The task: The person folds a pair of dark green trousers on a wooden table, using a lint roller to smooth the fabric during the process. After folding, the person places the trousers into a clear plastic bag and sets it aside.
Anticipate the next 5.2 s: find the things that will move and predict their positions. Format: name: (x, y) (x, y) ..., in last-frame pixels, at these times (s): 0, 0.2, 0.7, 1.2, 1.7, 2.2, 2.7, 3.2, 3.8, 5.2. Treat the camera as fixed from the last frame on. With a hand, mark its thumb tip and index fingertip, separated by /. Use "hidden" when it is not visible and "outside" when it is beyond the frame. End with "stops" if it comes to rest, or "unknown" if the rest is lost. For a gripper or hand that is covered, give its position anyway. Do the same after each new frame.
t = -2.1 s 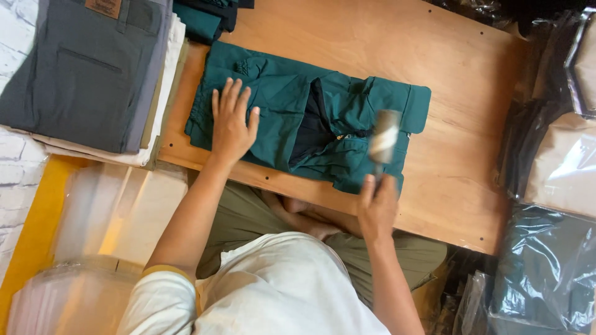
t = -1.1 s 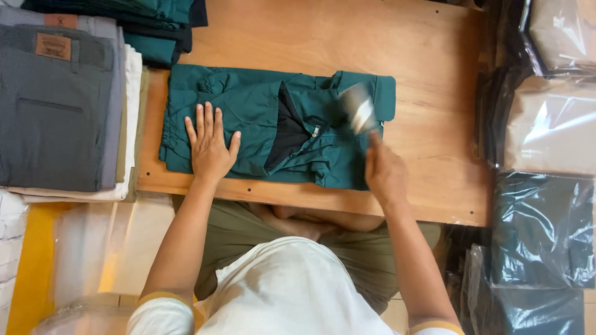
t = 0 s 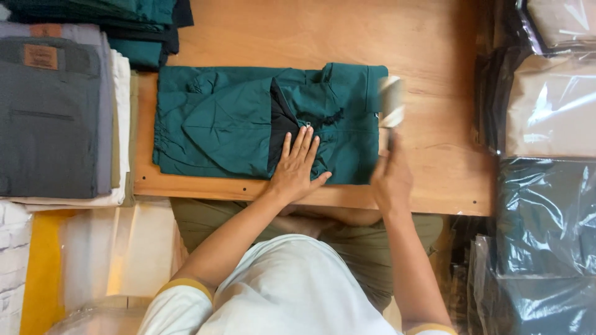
lint roller: (391, 107) (334, 101) (378, 95) (294, 111) (280, 80) (376, 112) (411, 146) (404, 133) (400, 136) (372, 84)
left hand: (332, 174)/(319, 136) (332, 174)/(320, 136) (332, 173)/(319, 136) (248, 143)/(214, 118) (252, 144)/(218, 116) (251, 144)/(217, 116) (211, 126)/(184, 110) (205, 109)/(199, 107) (304, 129)/(296, 103) (335, 148)/(327, 112)
right hand: (385, 152)/(396, 130) (357, 138)/(355, 114) (378, 137)/(385, 117) (311, 150)/(312, 136) (298, 118)/(298, 99) (382, 152)/(387, 136) (389, 176)/(395, 189) (379, 171)/(387, 179) (378, 171)/(385, 179) (379, 115)/(386, 121)

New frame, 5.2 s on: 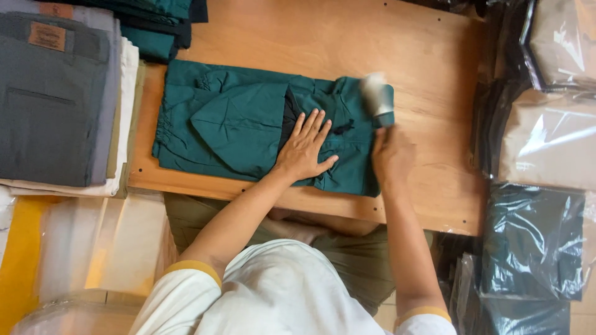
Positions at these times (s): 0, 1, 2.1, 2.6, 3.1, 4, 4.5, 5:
lint roller: (377, 100) (360, 178) (291, 93) (260, 83) (307, 90) (335, 168) (410, 149) (402, 148)
left hand: (336, 158)/(331, 122) (334, 149)/(331, 122) (214, 130)/(204, 115) (214, 130)/(204, 114) (214, 131)/(203, 115) (214, 129)/(204, 114) (205, 132)/(182, 115) (185, 116)/(158, 115)
right hand: (382, 130)/(387, 136) (369, 213)/(372, 200) (302, 126)/(306, 116) (274, 121)/(274, 109) (322, 127)/(324, 113) (348, 206)/(350, 188) (386, 179)/(404, 175) (384, 181)/(399, 174)

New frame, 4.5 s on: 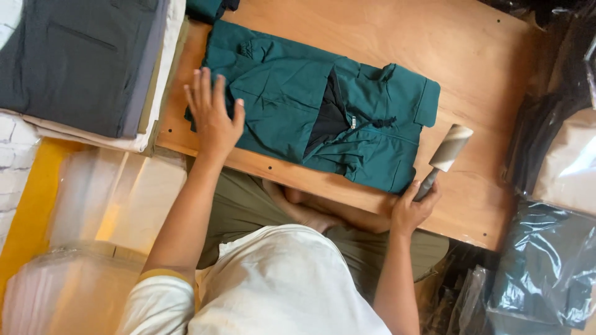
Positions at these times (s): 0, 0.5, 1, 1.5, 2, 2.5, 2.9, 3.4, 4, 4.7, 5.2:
dark green garment: (312, 105) (315, 105) (312, 105) (313, 105) (365, 119) (373, 116) (374, 116) (373, 119) (373, 123) (369, 122) (446, 87)
lint roller: (448, 152) (440, 149) (437, 147) (436, 148) (437, 147) (455, 155) (475, 141) (450, 137) (457, 113) (453, 94) (590, 93)
left hand: (242, 99)/(222, 77) (223, 80)/(194, 75) (228, 74)/(197, 66) (234, 62)/(220, 30) (387, 84)/(375, 24) (375, 170)/(375, 129) (328, 171)/(344, 137) (327, 175)/(339, 142) (355, 109)/(359, 84) (341, 85)/(321, 73) (360, 73)/(352, 68)
right hand: (416, 178)/(435, 176) (415, 179)/(431, 175) (415, 179)/(429, 174) (411, 181)/(426, 176) (413, 181)/(427, 176) (423, 182)/(435, 181) (433, 158)/(431, 162) (421, 165)/(425, 179) (446, 143)/(454, 139) (415, 121)/(428, 132) (469, 131)/(513, 109)

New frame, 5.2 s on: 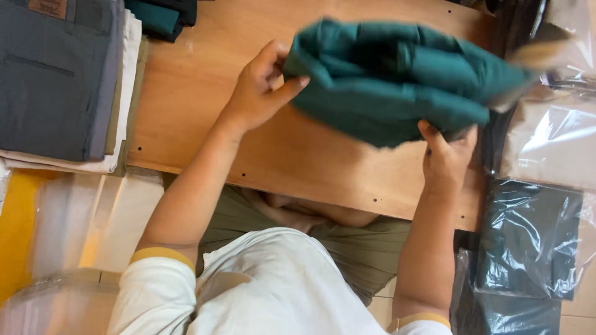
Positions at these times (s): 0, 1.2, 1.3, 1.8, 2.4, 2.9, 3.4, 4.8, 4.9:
dark green garment: (391, 82) (328, 133) (328, 133) (333, 134) (325, 126) (288, 119) (265, 115) (315, 132) (314, 131)
lint roller: (521, 74) (392, 130) (387, 132) (402, 125) (376, 123) (384, 111) (397, 119) (423, 125) (409, 121)
left hand: (305, 77)/(297, 73) (289, 160)/(269, 130) (288, 153)/(270, 126) (289, 156)/(279, 134) (315, 147)/(317, 134) (225, 126)/(226, 110) (150, 116)/(156, 103) (208, 144)/(203, 130) (235, 160)/(238, 152)
right hand: (423, 121)/(460, 96) (372, 157)/(377, 174) (363, 162)/(374, 172) (376, 157)/(387, 168) (330, 163)/(344, 169) (347, 148)/(355, 140) (365, 147)/(379, 159) (392, 154)/(400, 164) (381, 152)/(395, 163)

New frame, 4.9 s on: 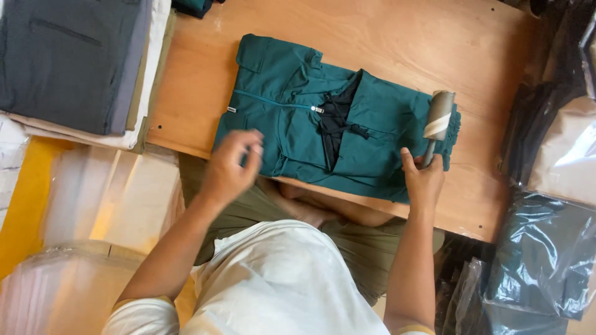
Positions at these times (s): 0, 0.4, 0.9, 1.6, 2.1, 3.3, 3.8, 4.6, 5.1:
dark green garment: (335, 123) (336, 120) (325, 104) (307, 104) (302, 109) (331, 118) (329, 122) stops
lint roller: (438, 121) (520, 67) (510, 22) (427, 31) (411, 33) (417, 108) (398, 111) (397, 113) (381, 113)
left hand: (258, 146)/(261, 139) (319, 202)/(325, 197) (309, 146)/(299, 128) (313, 135)/(316, 116) (284, 104)/(283, 98) (287, 141)/(282, 128) (277, 166)/(269, 148) (237, 75)/(222, 82) (253, 83)/(249, 53)
right hand: (404, 152)/(417, 164) (429, 115)/(449, 131) (394, 58)/(429, 78) (348, 8)/(398, 42) (324, 11)/(378, 49) (379, 143)/(391, 148) (375, 147)/(384, 153) (377, 148)/(383, 156) (371, 148)/(381, 157)

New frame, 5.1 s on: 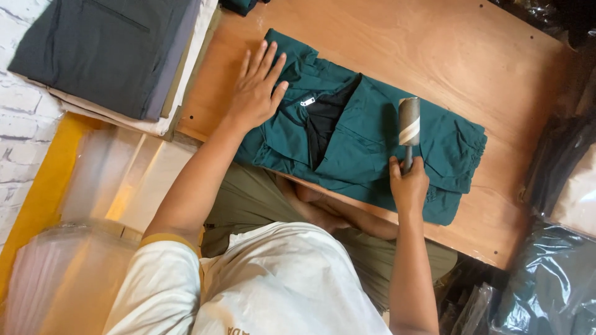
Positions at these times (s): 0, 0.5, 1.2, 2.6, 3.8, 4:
lint roller: (409, 126) (359, 121) (417, 145) (420, 138) (393, 102) (395, 105)
left hand: (287, 82)/(286, 52) (289, 88)/(281, 59) (278, 82)/(270, 54) (257, 155)/(243, 134) (250, 97)/(234, 97) (258, 95)/(241, 93)
right hand: (395, 160)/(404, 170) (364, 161)/(370, 155) (401, 180)/(411, 173) (400, 169)/(407, 179) (368, 140)/(369, 138) (367, 140)/(366, 140)

